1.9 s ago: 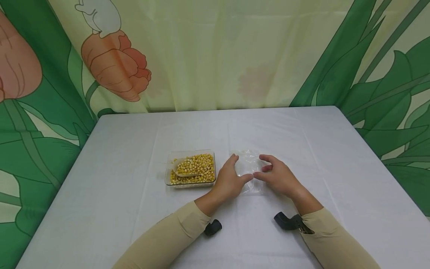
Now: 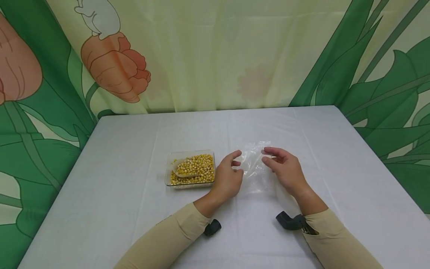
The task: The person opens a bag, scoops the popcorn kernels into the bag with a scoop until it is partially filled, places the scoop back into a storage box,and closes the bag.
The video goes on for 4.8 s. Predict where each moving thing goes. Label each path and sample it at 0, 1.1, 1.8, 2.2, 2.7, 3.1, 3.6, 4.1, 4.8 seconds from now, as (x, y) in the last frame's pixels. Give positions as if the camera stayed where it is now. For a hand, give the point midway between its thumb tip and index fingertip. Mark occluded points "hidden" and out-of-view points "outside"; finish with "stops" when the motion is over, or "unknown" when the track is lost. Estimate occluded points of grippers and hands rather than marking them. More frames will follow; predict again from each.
left hand: (244, 161) (246, 153) (246, 157) (251, 161) (256, 161) (254, 162) (254, 166) (254, 170) (254, 171)
right hand: (266, 154) (271, 151) (274, 151) (273, 153) (262, 161) stops

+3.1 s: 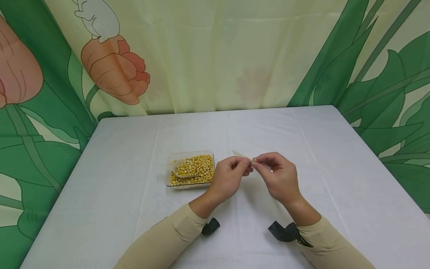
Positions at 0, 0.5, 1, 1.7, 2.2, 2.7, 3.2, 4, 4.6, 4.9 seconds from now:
left hand: (253, 162) (253, 166) (253, 170) (252, 171) (253, 172) (252, 174) (248, 175) (244, 174) stops
right hand: (257, 163) (257, 163) (258, 163) (258, 163) (261, 161) (270, 157) (277, 155) (277, 156) (268, 156) (259, 168)

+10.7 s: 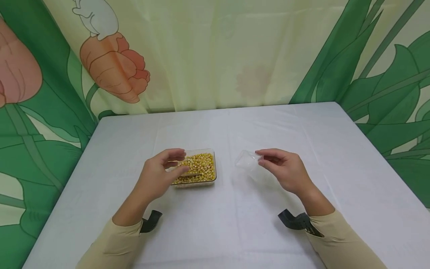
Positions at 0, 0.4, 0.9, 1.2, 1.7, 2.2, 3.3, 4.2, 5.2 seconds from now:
clear plastic zip bag: (249, 163) (244, 162) (239, 162) (236, 163) (232, 164) stops
clear plastic scoop: (187, 165) (187, 165) (187, 165) (182, 166) (182, 167) (182, 167) (174, 165) (169, 163) (187, 160)
left hand: (188, 161) (160, 162) (160, 165) (165, 165) (164, 167) (164, 166) (152, 162) (146, 160) (163, 158)
right hand: (261, 158) (255, 157) (249, 157) (244, 158) (239, 158) (237, 159) (235, 158) (234, 158) (232, 158)

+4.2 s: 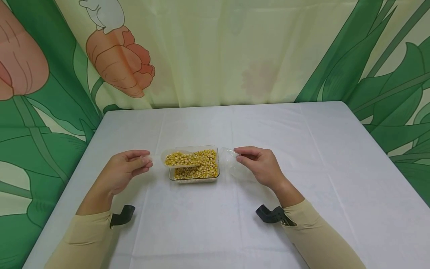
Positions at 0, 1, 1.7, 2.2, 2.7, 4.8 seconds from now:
clear plastic scoop: (173, 159) (191, 156) (205, 157) (209, 157) (209, 157) (171, 155)
left hand: (149, 156) (167, 154) (182, 154) (188, 152) (189, 151) (154, 144)

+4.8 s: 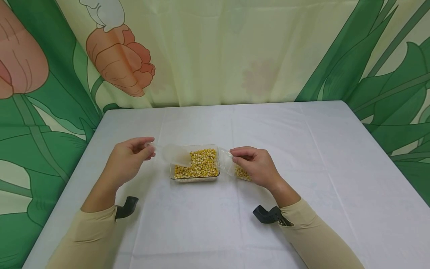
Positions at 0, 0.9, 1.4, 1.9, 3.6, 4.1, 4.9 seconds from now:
clear plastic scoop: (172, 154) (178, 157) (179, 159) (182, 161) stops
left hand: (155, 143) (162, 149) (163, 153) (165, 157) (169, 161) (167, 161) (163, 161)

